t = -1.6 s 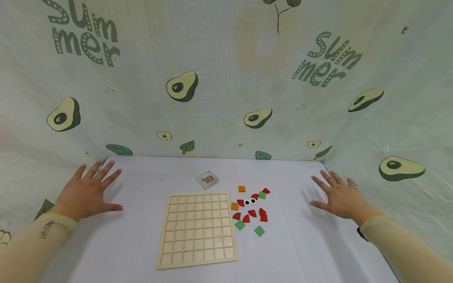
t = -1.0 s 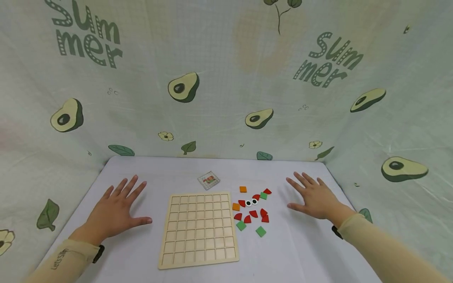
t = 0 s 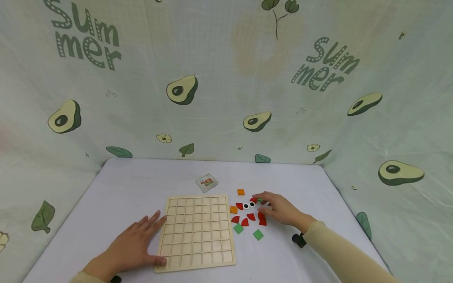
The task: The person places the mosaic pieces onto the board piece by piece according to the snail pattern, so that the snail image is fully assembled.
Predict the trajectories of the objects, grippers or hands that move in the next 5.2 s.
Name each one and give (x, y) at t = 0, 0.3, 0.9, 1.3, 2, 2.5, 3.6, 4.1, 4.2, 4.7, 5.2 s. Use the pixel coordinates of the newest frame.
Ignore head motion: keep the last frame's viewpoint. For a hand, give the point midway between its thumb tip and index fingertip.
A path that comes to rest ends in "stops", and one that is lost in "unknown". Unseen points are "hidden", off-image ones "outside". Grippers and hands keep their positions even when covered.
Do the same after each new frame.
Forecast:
white eye tile with black dot: (252, 204) (252, 204) (254, 206) (254, 205) (254, 205) (235, 202) (179, 210) stops
left hand: (164, 241) (165, 248) (163, 251) stops
right hand: (257, 206) (255, 207) (252, 209) (254, 210) (255, 209) (235, 207) (178, 212) (195, 206) (208, 202) (250, 209) (246, 210)

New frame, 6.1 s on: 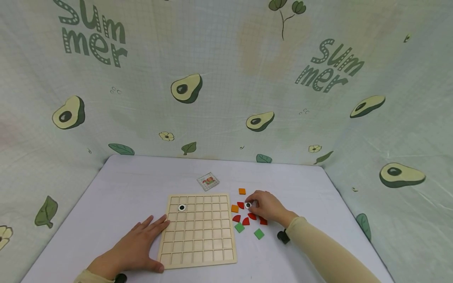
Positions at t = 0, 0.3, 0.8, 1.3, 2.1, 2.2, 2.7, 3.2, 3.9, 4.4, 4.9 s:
white eye tile with black dot: (248, 205) (249, 205) (252, 205) (254, 206) (204, 202) (199, 203) (191, 206) stops
right hand: (248, 209) (249, 209) (253, 210) (254, 211) (204, 206) (198, 206) (190, 209) (190, 209) (223, 201) (251, 210) (261, 218)

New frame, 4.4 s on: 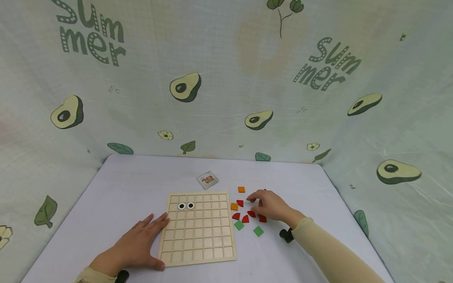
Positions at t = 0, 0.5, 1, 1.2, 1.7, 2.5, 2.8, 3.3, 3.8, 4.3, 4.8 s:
red quarter-circle tile: hidden (261, 212) (259, 212) (258, 212) (258, 211) (259, 209) (259, 208) (258, 207) (230, 201) (186, 213) (181, 215)
right hand: (251, 208) (260, 215) (259, 214) (259, 212) (260, 212) (261, 212) (261, 212) (260, 211) (230, 205) (185, 215) (180, 217)

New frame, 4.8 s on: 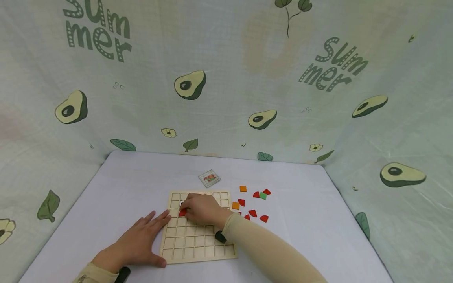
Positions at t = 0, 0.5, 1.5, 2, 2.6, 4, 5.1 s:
red quarter-circle tile: (265, 219) (265, 219) (265, 218) (265, 218) (263, 213) (264, 212) (249, 206)
right hand: (182, 215) (182, 215) (245, 212) (266, 220) (264, 218) (264, 217) (248, 209)

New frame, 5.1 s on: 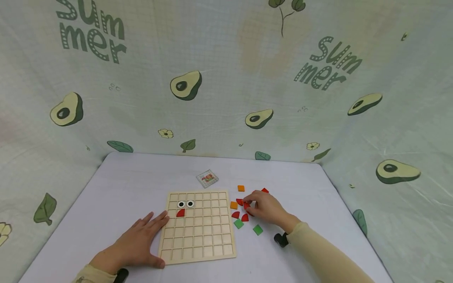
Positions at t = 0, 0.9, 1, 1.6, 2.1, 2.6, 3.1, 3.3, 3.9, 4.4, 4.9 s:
red quarter-circle tile: (246, 206) (194, 211) (193, 211) (189, 212) stops
right hand: (246, 209) (192, 213) (191, 214) (189, 215) (190, 215) (199, 211) (241, 207) (251, 210) (252, 216) stops

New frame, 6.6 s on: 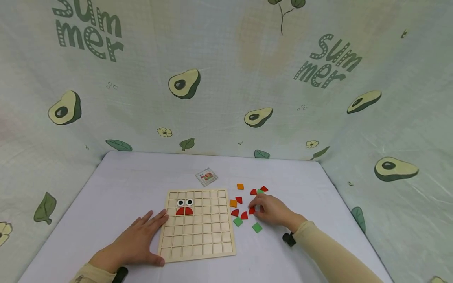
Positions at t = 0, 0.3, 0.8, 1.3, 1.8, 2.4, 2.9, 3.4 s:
red quarter-circle tile: (251, 211) (251, 210) (250, 208) (243, 205) (215, 203) (197, 211) stops
right hand: (253, 214) (253, 214) (251, 211) (243, 208) (215, 206) (197, 213) (199, 213) (233, 208)

